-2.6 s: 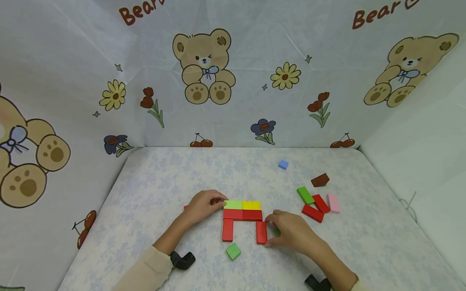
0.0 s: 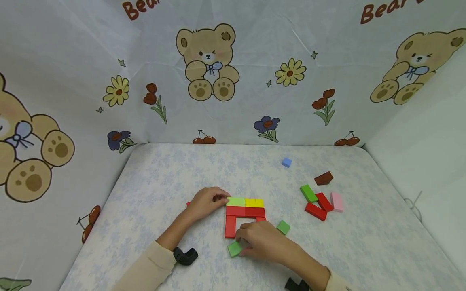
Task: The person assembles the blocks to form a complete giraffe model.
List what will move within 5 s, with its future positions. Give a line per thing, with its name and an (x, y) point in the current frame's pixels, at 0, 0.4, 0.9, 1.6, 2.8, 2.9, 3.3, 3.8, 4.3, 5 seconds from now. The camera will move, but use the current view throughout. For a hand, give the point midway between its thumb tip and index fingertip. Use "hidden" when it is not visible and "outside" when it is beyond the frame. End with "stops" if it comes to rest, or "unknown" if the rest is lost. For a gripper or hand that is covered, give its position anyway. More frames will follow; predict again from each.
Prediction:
green square block: (283, 227) (283, 227) (283, 227) (283, 227) (283, 227) (283, 227) (283, 227) (284, 228) (283, 227) (274, 245)
right hand: (241, 252) (239, 253) (239, 252) (238, 252) (263, 234) (268, 231) (283, 228) (289, 231) (287, 234) (279, 251)

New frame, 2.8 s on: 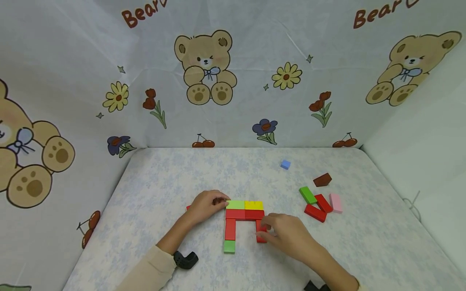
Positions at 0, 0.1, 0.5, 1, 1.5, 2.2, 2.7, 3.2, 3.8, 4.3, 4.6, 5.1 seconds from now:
green square block: (281, 229) (281, 229) (281, 229) (283, 229) (282, 228) (274, 246) (271, 249) (271, 250) (267, 250) (266, 250) (264, 248) (263, 248)
right hand: (262, 235) (267, 233) (282, 230) (288, 232) (287, 235) (279, 253) (277, 256) (280, 257) (274, 257) (273, 260) stops

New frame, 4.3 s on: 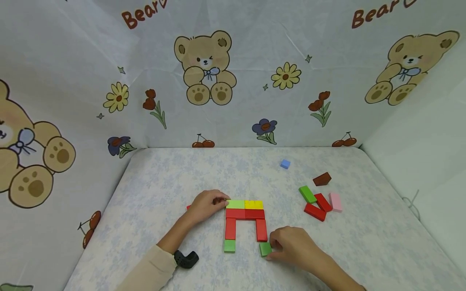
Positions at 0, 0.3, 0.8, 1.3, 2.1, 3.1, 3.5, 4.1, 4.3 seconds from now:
green rectangular block: (307, 195) (307, 195) (307, 195) (307, 195) (307, 195) (306, 194) (298, 193) stops
right hand: (273, 259) (272, 259) (270, 258) (274, 248) (295, 196) (309, 193) (300, 194) stops

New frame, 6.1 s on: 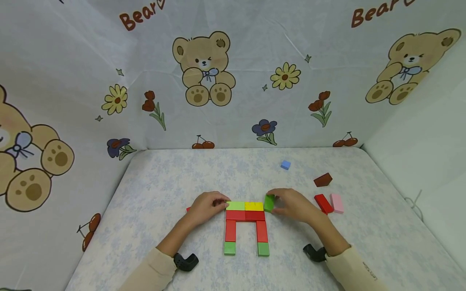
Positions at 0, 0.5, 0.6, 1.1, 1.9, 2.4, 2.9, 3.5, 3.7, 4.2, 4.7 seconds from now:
red rectangular block: hidden hidden hidden hidden (314, 213) (308, 208) (304, 206) (290, 186) (285, 184) (279, 184) (277, 186)
right hand: (273, 205) (273, 205) (273, 205) (282, 196) (316, 214) (308, 208) (307, 211) (295, 189) (289, 186) (282, 185) (282, 183)

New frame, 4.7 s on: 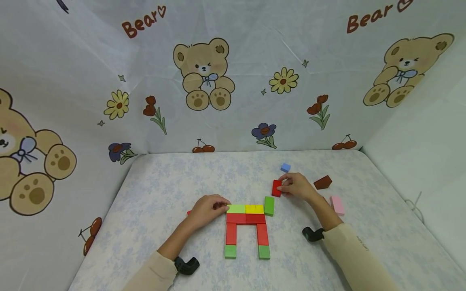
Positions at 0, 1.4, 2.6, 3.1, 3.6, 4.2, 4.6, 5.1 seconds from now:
red rectangular block: (325, 204) (325, 204) (325, 204) (324, 207) (321, 208) (317, 207) (305, 194) (292, 184)
right hand: (282, 185) (275, 187) (316, 183) (324, 201) (322, 206) (321, 210) (311, 196) (298, 185)

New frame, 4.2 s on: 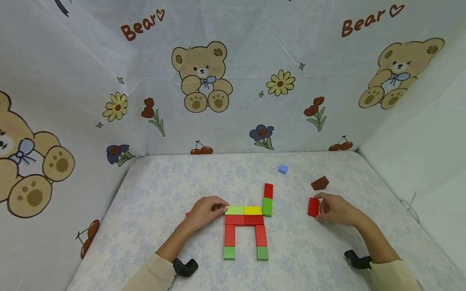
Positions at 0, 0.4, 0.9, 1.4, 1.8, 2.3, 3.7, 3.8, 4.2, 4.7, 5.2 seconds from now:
red rectangular block: (314, 207) (303, 194) (290, 184) (281, 176) (276, 176) (276, 177) (270, 176) stops
right hand: (318, 210) (308, 196) (295, 186) (286, 178) (281, 177) (280, 176) (274, 175) (274, 175) (274, 175) (280, 172) (302, 181)

